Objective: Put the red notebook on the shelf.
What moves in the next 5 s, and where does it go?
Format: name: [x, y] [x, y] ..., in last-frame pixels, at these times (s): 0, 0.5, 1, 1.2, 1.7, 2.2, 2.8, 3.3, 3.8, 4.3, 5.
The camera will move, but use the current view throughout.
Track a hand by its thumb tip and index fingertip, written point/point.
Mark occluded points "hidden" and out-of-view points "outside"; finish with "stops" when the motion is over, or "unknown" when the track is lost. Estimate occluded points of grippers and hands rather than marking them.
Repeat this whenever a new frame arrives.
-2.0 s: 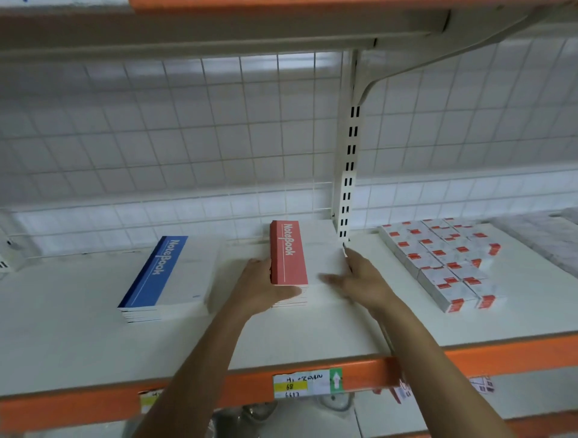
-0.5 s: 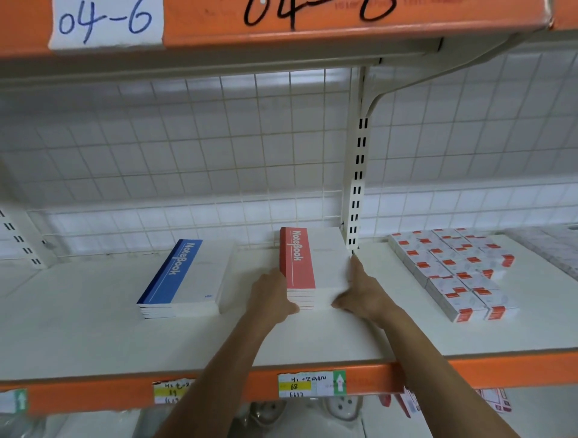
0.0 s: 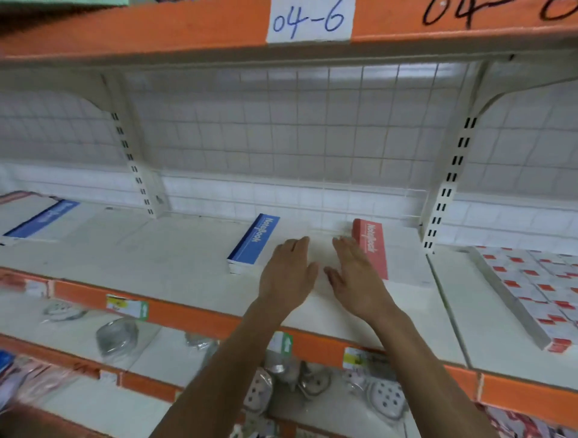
bunch of red and white notebooks: [16, 206] [16, 206] [16, 206] [16, 206] [16, 206] [8, 216] [50, 227] [48, 216] [46, 229] [50, 209] [89, 225]
left hand: [317, 258]/[305, 232] [89, 266]/[86, 257] outside outside outside outside outside outside outside outside [15, 224]/[22, 222]
right hand: [325, 265]/[334, 234] [105, 278]/[122, 253] [0, 275]/[26, 255] outside/[3, 240] outside outside outside/[8, 214] outside outside/[6, 208] outside [35, 232]/[54, 223]

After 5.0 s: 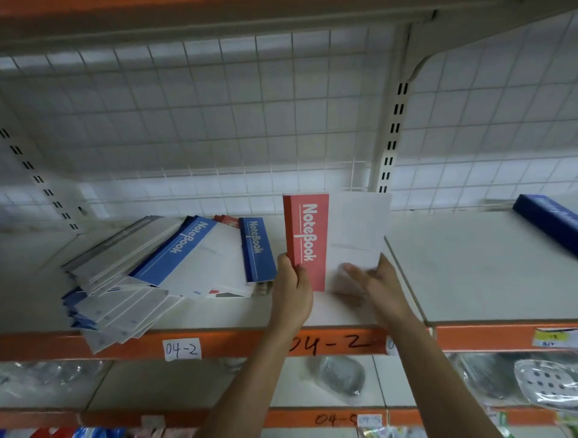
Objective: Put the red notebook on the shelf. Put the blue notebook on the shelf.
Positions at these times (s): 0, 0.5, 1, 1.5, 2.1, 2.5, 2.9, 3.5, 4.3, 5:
bunch of red and white notebooks: [335, 242] [368, 233] [569, 253] outside outside outside outside outside outside outside
left hand: [301, 260]/[301, 255] [330, 273]/[322, 248] [524, 311]/[486, 254] outside outside outside outside outside outside outside
right hand: [343, 265]/[349, 248] [371, 269]/[383, 254] outside outside outside outside outside outside outside outside

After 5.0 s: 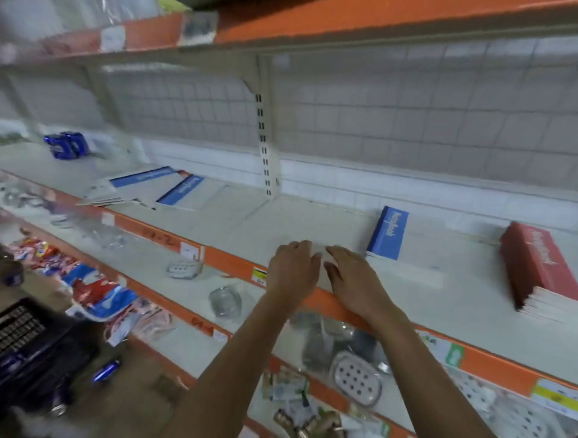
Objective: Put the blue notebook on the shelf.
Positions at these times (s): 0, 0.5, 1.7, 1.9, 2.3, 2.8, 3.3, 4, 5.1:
bunch of blue and white notebooks: [191, 191] [191, 191] [184, 193] [178, 189] [170, 181] [176, 182] [174, 180] [143, 175] [181, 175]
gray and white notebook: hidden hidden [114, 170] [114, 170] [114, 170] [114, 170] [133, 150] [128, 172] [128, 172]
left hand: [316, 250]/[306, 244] [169, 241]/[166, 243] [141, 182]/[128, 173] [141, 180]/[133, 170] [154, 178]/[159, 179] [134, 180]/[136, 178] [120, 151]/[122, 156] [145, 165]/[155, 172] [165, 183]/[169, 178]
right hand: [326, 260]/[324, 243] [177, 251]/[182, 243] [151, 206]/[163, 190] [153, 194]/[159, 195] [141, 194]/[155, 177] [161, 192]/[166, 179] [160, 191]/[168, 180] [121, 185]/[138, 174] [184, 200]/[189, 195]

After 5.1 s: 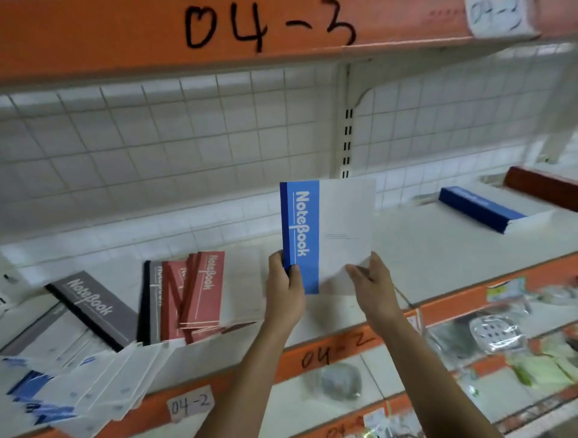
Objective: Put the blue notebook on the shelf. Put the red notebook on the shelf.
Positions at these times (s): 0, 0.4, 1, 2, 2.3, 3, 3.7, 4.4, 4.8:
bunch of blue and white notebooks: [327, 237] [472, 232] [527, 207] [484, 197] [480, 203] [483, 204] [475, 200] stops
left hand: [293, 263]/[294, 253] [464, 259]/[469, 263] [524, 217]/[527, 210] [488, 201]/[490, 203] [484, 204]/[487, 206] [482, 198]/[467, 202] [390, 265]/[369, 257] [262, 293]/[230, 286] [231, 289]/[185, 284]
right hand: [349, 267]/[348, 257] [540, 256]/[538, 239] outside [535, 188]/[521, 182] [529, 197]/[517, 192] [527, 190]/[516, 181] [417, 269]/[397, 255] [310, 295]/[297, 287] [273, 282]/[265, 270]

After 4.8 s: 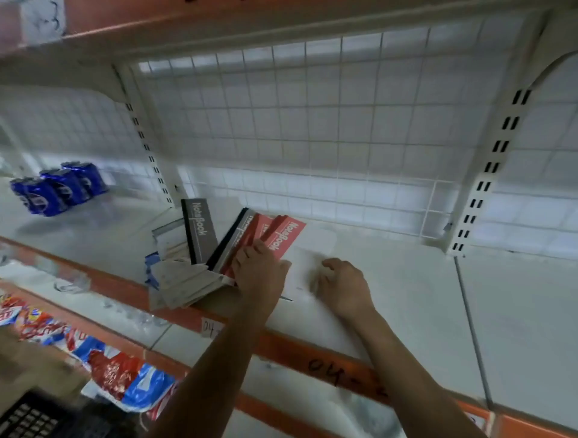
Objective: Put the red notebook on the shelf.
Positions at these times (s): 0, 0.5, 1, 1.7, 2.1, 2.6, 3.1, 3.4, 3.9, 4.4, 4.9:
bunch of red and white notebooks: [298, 250] [342, 239] [348, 260] [346, 250] [344, 258] [349, 243] [363, 253] [368, 253] [511, 298] outside outside
left hand: [287, 260]/[254, 238] [280, 235]/[281, 242] [298, 260]/[269, 239] [292, 227]/[299, 245] [293, 260]/[267, 236] [309, 234]/[312, 239] [322, 245]/[322, 245] [323, 262]/[327, 260] [429, 296]/[448, 285] outside outside
right hand: [323, 274]/[325, 258] [355, 252]/[354, 254] [370, 271]/[365, 268] [358, 265]/[364, 268] [362, 267]/[372, 248] [359, 258]/[397, 235] [374, 274]/[379, 264] [387, 287]/[382, 282] [559, 365]/[571, 350] unknown

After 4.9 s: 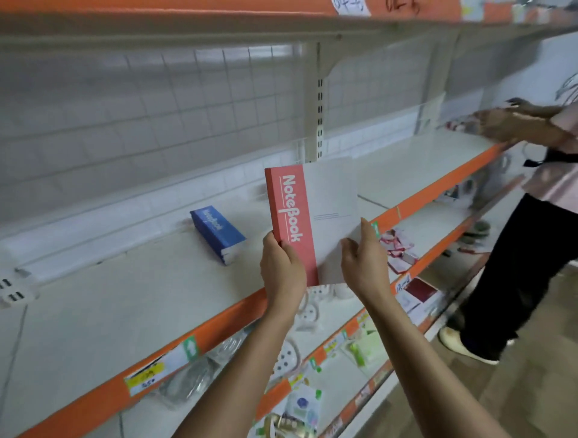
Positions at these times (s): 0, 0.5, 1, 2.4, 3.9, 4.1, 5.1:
bunch of red and white notebooks: [314, 223] [314, 168] [315, 164] [318, 177] hidden hidden hidden
left hand: [281, 240]/[279, 232] [300, 177]/[292, 173] [304, 169]/[298, 173] [336, 199]/[297, 179] [59, 383]/[19, 392] outside outside
right hand: [350, 242]/[351, 220] [342, 175]/[344, 158] [337, 161]/[335, 152] [331, 192]/[325, 175] [91, 376]/[78, 349] outside outside

